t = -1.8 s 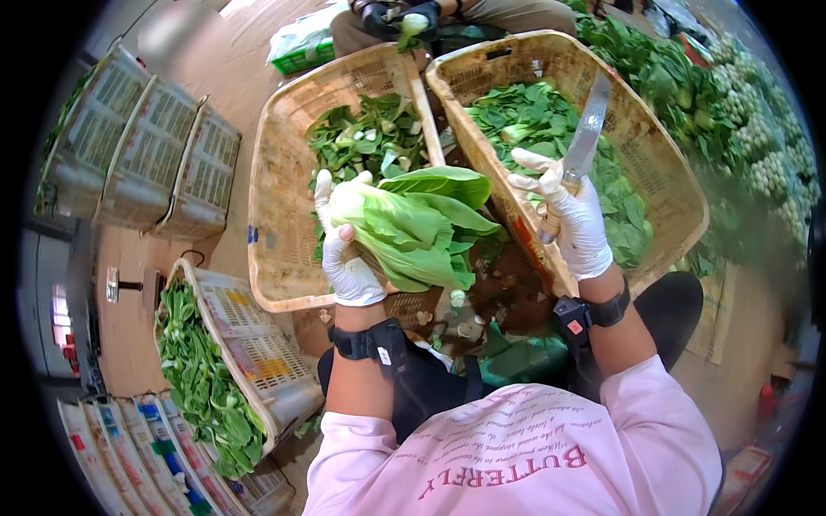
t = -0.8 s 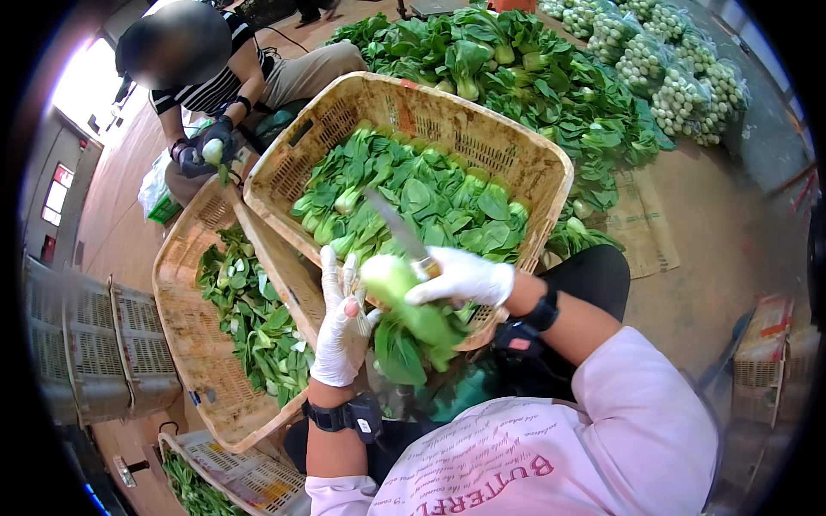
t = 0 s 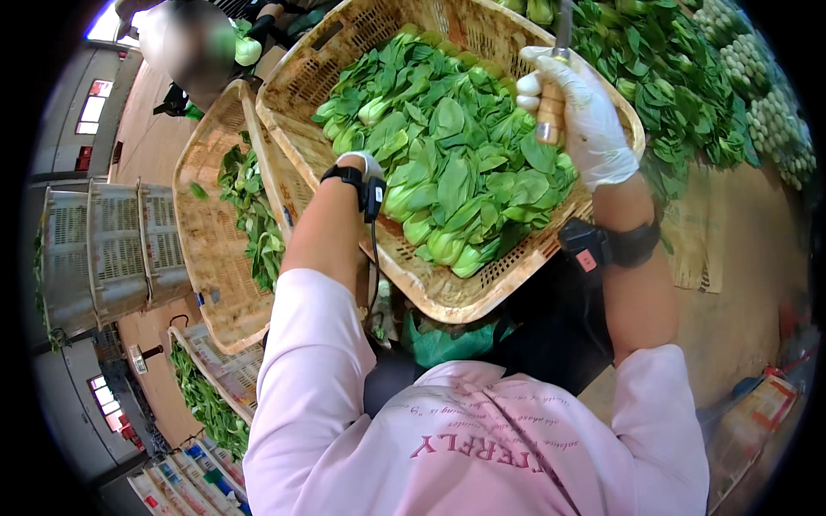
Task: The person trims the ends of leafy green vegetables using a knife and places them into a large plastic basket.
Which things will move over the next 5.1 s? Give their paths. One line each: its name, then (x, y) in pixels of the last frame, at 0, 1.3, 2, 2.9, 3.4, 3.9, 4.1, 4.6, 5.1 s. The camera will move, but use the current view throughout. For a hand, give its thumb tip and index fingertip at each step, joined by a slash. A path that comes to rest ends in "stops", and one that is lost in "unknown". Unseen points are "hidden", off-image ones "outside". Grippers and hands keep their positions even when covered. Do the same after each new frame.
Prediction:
knife with wooden handle: (558, 64) (302, 186) (219, 310) (215, 286) (238, 244) (200, 265) (231, 277) (235, 258) (263, 261)
bok choy head: hidden (296, 277) (221, 312) (224, 320) (212, 271) (196, 306) (193, 329) (194, 294) (212, 251)
left hand: (379, 181)/(369, 183) (300, 302)/(275, 223) (233, 313)/(214, 305) (251, 322)/(211, 304) (256, 307)/(240, 304) (214, 308)/(222, 287) (199, 326)/(208, 300) (219, 307)/(224, 292) (240, 297)/(221, 299)
right hand: (545, 56)/(528, 55) (309, 262)/(313, 227) (236, 304)/(226, 298) (218, 293)/(230, 297) (237, 260)/(244, 262) (220, 306)/(207, 275) (225, 294)/(223, 280) (242, 282)/(249, 270) (236, 278)/(233, 252)

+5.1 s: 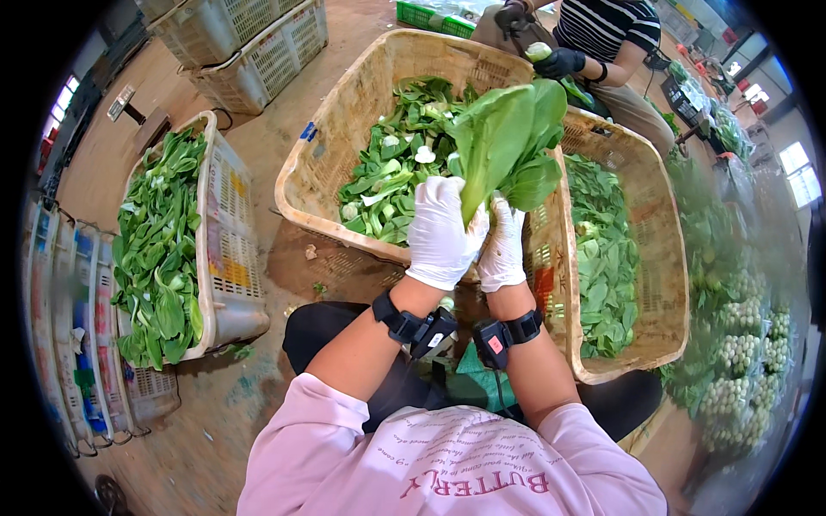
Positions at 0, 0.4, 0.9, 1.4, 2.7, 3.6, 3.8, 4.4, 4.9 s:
knife with wooden handle: (503, 209) (510, 233) (513, 256) (473, 210) (587, 205) (534, 178) (520, 172) (484, 165) (488, 180)
bok choy head: (519, 157) (543, 173) (465, 180) (444, 194) (443, 145) (348, 140) (374, 133) (392, 135) (365, 147)
long bok choy leaf: (488, 148) (378, 169) hidden hidden hidden hidden hidden hidden hidden
left hand: (481, 210)/(459, 185) (455, 203)/(446, 200) (469, 240)/(490, 184) (467, 218)/(437, 170) (474, 207)/(466, 185) (367, 150)/(381, 141) (412, 165)/(411, 149) (457, 199)/(443, 168) (411, 171)/(418, 154)
right hand: (492, 194)/(501, 174) (547, 186)/(510, 172) (506, 196)/(476, 204) (497, 227)/(494, 205) (536, 213)/(541, 196) (513, 194)/(517, 180) (478, 195)/(485, 182) (463, 200)/(461, 191) (461, 196)/(463, 183)

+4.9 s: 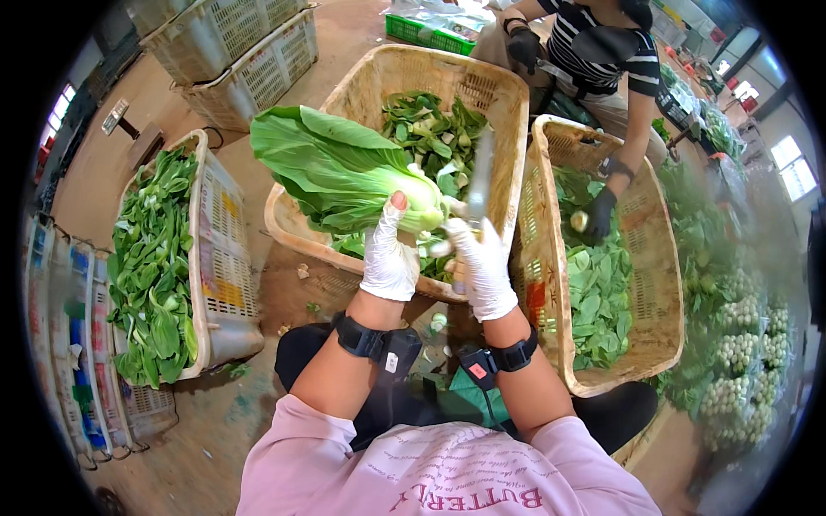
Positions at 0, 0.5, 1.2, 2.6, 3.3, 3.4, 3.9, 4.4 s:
knife with wooden handle: (476, 200) (472, 201) (483, 192) (475, 201) (661, 316) (692, 350) (702, 318) (703, 302)
bok choy head: (351, 170) (360, 168) (355, 178) (426, 223) (611, 269) (661, 301) hidden hidden
left hand: (398, 195)/(405, 175) (413, 201)/(415, 184) (350, 185)/(389, 168) (456, 241)/(416, 189) (534, 310)/(560, 257) (535, 304)/(559, 260) (574, 261)/(580, 241) (534, 287)/(518, 276)
right hand: (449, 218)/(451, 203) (440, 220)/(440, 207) (454, 213)/(459, 199) (496, 228)/(502, 224) (637, 316)/(640, 295) (681, 335)/(680, 322) (703, 325)/(698, 310) (702, 308)/(695, 286)

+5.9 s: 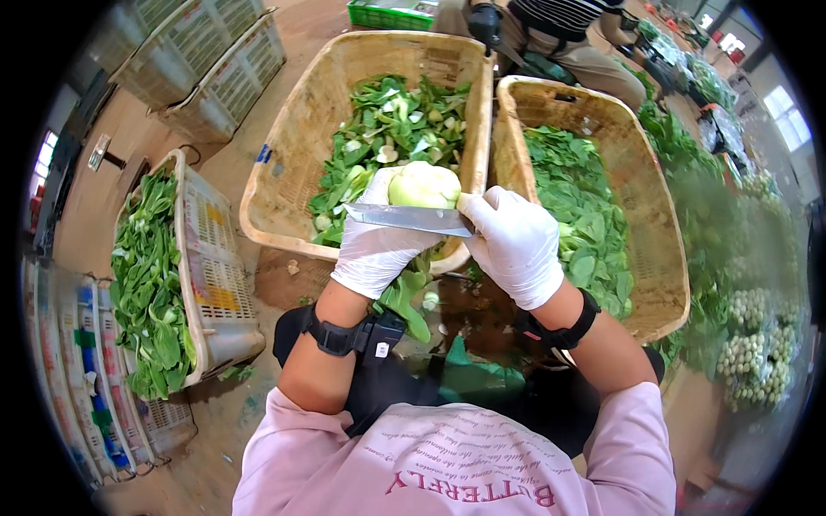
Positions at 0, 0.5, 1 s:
knife with wooden handle: (423, 221) (433, 195) (443, 171)
bok choy head: (418, 213) (361, 208) (372, 174)
left hand: (456, 227)/(428, 173) (392, 215)/(350, 175) (409, 223)/(407, 173)
right hand: (474, 220)/(473, 217) (453, 199)/(456, 189) (444, 191)/(426, 195)

